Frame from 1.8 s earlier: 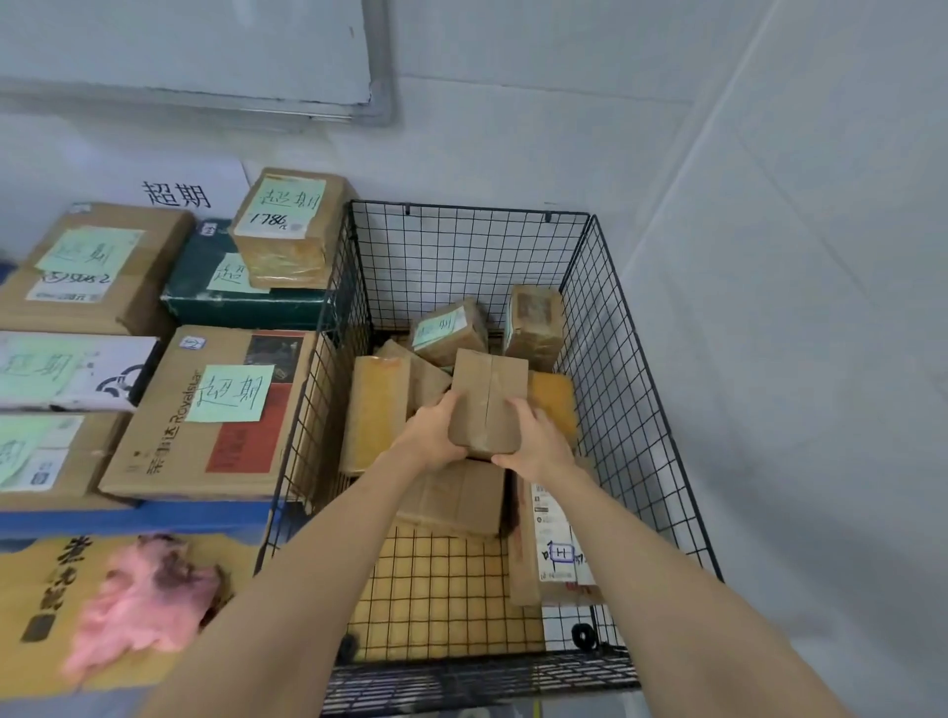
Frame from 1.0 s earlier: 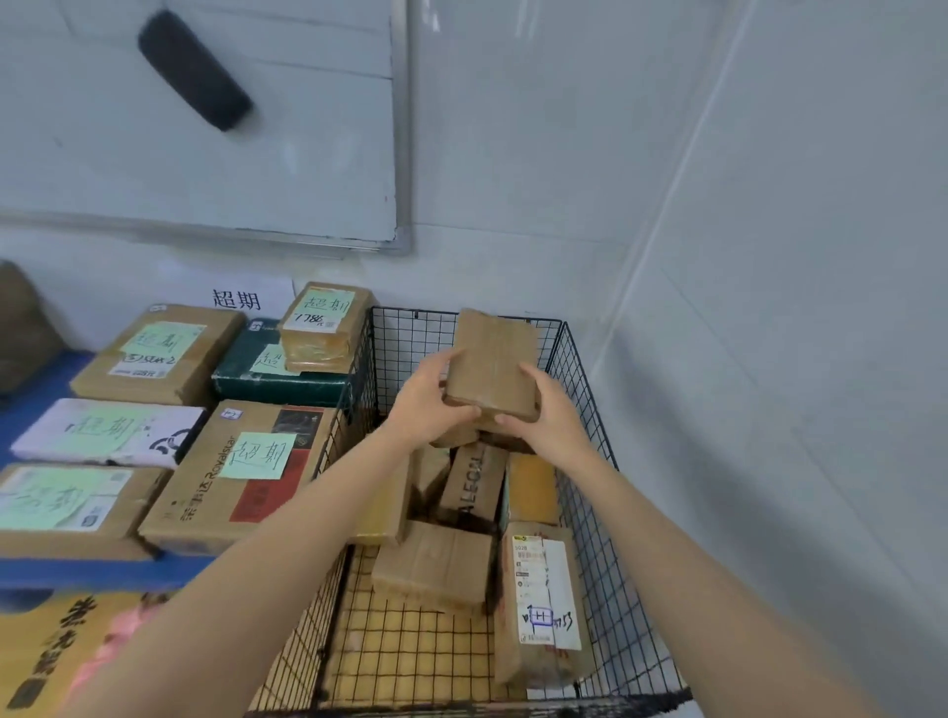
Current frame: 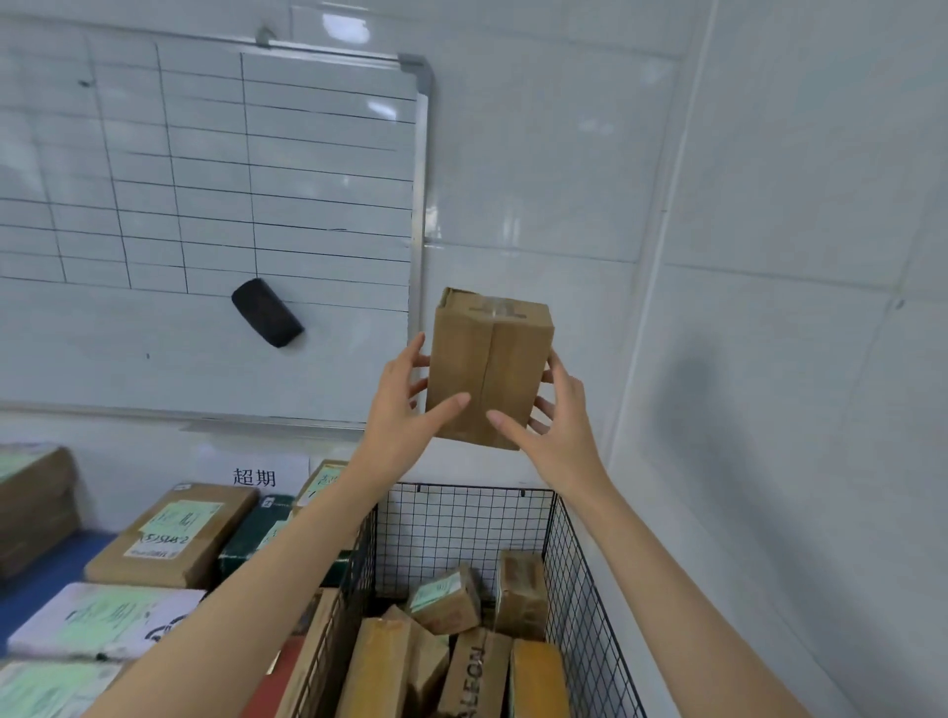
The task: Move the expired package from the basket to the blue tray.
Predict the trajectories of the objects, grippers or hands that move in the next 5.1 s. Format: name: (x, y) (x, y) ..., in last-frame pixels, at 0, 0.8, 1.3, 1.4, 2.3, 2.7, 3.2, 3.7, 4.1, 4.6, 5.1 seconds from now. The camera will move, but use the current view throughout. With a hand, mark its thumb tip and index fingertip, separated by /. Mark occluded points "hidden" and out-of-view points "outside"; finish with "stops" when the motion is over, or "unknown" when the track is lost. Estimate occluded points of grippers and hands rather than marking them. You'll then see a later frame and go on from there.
small brown box with green 超期 note: (489, 367) (488, 345) (492, 368) (494, 373) (462, 392) (460, 386) (471, 419) (433, 419) (317, 443) outside outside
left hand: (466, 394)/(423, 332) (473, 410)/(439, 340) (459, 428)/(434, 366) (454, 440)/(430, 372) (430, 440)/(389, 372) (416, 439)/(384, 383) (429, 509)/(377, 386) (422, 526)/(339, 418) (300, 554)/(221, 472) outside outside
right hand: (489, 411)/(544, 344) (496, 404)/(539, 348) (515, 385)/(536, 344) (515, 393)/(540, 350) (543, 386)/(556, 360) (520, 396)/(540, 343) (535, 424)/(533, 369) (498, 440)/(537, 386) (368, 473)/(417, 401) (38, 523)/(129, 413) outside

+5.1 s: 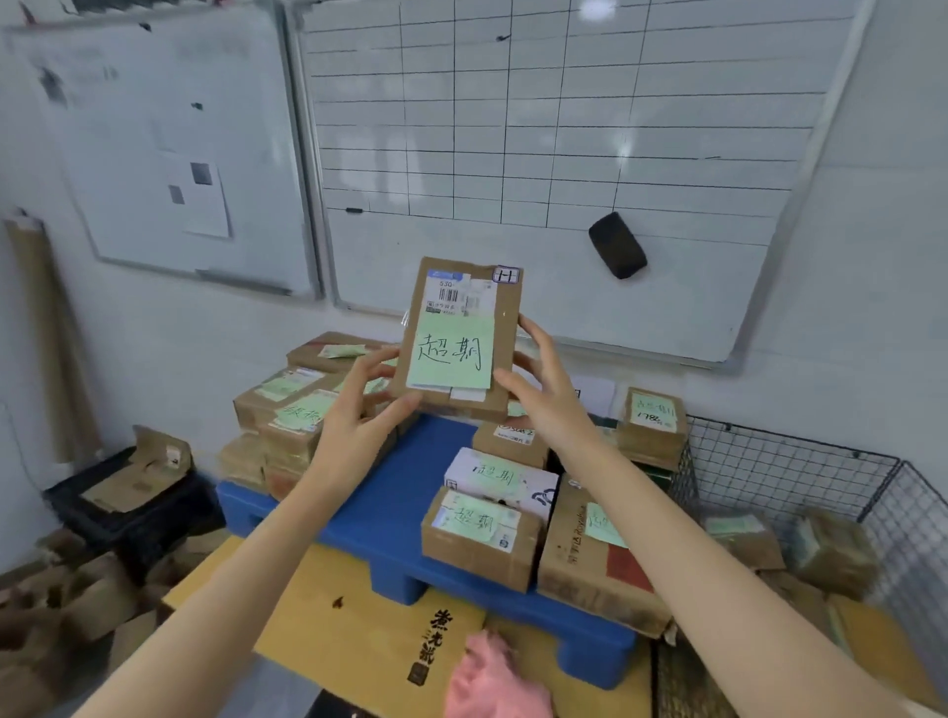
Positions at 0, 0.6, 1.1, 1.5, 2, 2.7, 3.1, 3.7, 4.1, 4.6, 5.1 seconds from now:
small brown box with green 超期 note: (459, 338) (545, 343) (569, 385) (583, 411) stops
left hand: (419, 394)/(403, 350) (522, 377)/(508, 336) (549, 401)/(544, 371) (569, 419)/(563, 398) (574, 422)/(566, 402) (592, 404)/(589, 369) (638, 418)/(626, 377) (879, 535)/(850, 465) (927, 636)/(883, 574) (907, 678)/(871, 618) outside/(867, 682)
right hand: (496, 366)/(519, 313) (574, 362)/(593, 327) (617, 384)/(626, 362) (637, 408)/(649, 378) (642, 410)/(656, 382) (653, 421)/(671, 386) (748, 464)/(768, 421) (912, 594)/(915, 532) (924, 669)/(926, 607) outside/(922, 678) outside/(902, 671)

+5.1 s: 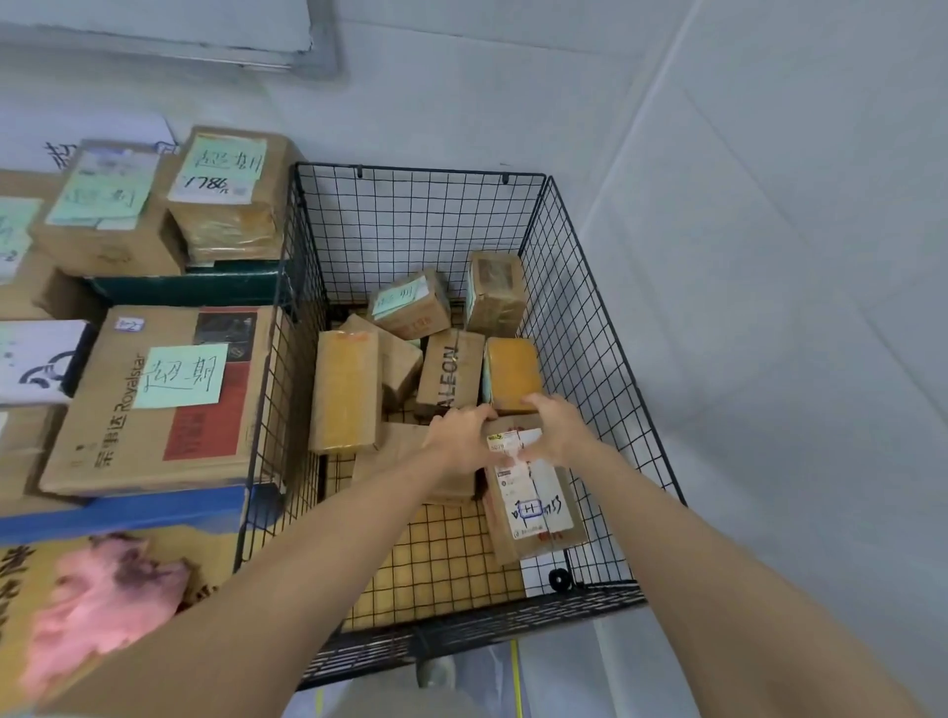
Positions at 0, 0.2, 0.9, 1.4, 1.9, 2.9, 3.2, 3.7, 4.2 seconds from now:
brown box with red lettering and green 破损 note: (530, 490) (528, 488) (528, 423) (526, 178) outside outside outside outside outside
left hand: (514, 461)/(496, 419) (506, 463)/(491, 425) (508, 386)/(498, 340) (501, 196)/(499, 113) (473, 52)/outside outside outside outside outside
right hand: (519, 457)/(523, 398) (520, 459)/(525, 409) (529, 380)/(536, 330) (519, 184)/(562, 103) (525, 73)/outside (472, 125)/outside (458, 138)/outside (506, 123)/outside (508, 84)/outside

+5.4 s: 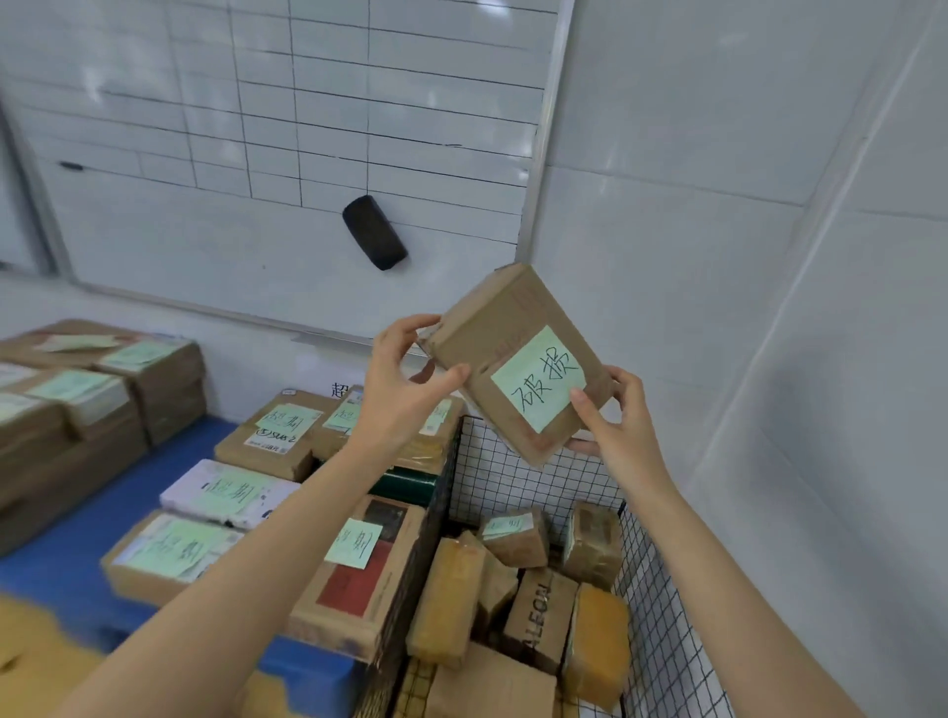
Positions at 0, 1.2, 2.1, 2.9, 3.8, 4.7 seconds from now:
brown box with red lettering and green 破损 note: (520, 363) outside outside outside outside outside
left hand: (467, 369)/(445, 322) outside outside outside outside outside/(15, 262)
right hand: (573, 390)/(594, 368) outside outside outside/(39, 293) (53, 328)/(92, 310) (74, 308)/(114, 287)

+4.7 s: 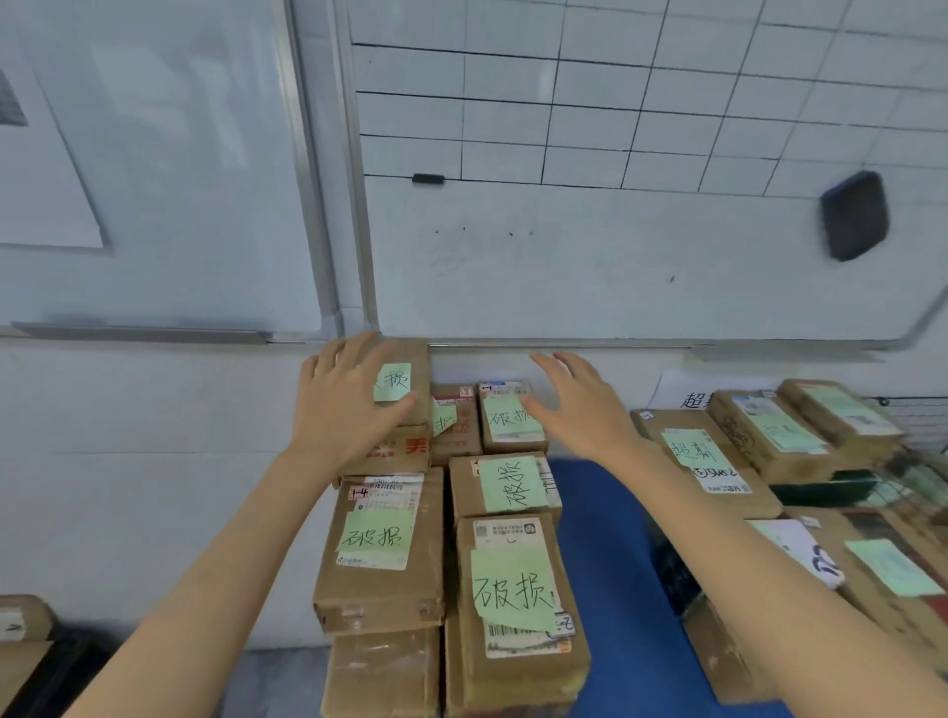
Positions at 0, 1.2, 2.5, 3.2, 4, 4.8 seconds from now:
narrow yellow-taped box with green 破损 note: hidden outside outside outside (911, 573) outside
left hand: (413, 390)/(395, 342) outside outside outside outside outside
right hand: (525, 390)/(535, 348) outside outside outside outside/(941, 544) outside

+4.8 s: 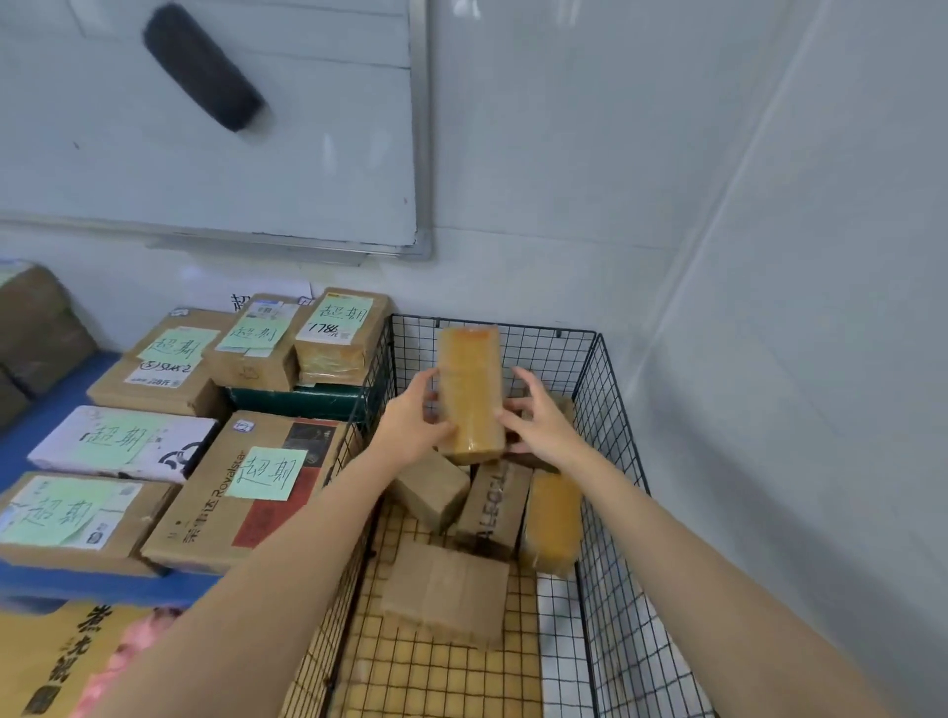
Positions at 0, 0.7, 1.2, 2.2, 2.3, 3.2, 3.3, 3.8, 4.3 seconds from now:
narrow yellow-taped box with green 破损 note: (471, 392) (443, 181) (412, 171) (426, 191) (423, 187) (374, 215) (380, 212) (403, 285) (376, 308)
left hand: (455, 424)/(440, 367) (429, 223)/(383, 136) (415, 242)/(373, 148) (399, 245)/(368, 168) (391, 242)/(342, 153) (296, 216)/(237, 158) (302, 222)/(234, 173) (306, 281)/(295, 223) (310, 363)/(294, 302)
right hand: (492, 411)/(511, 365) (458, 220)/(502, 162) (437, 221)/(478, 139) (422, 247)/(486, 150) (428, 251)/(485, 165) (457, 246)/(505, 180) (460, 241)/(506, 186) (470, 224)/(482, 192) (398, 228)/(443, 176)

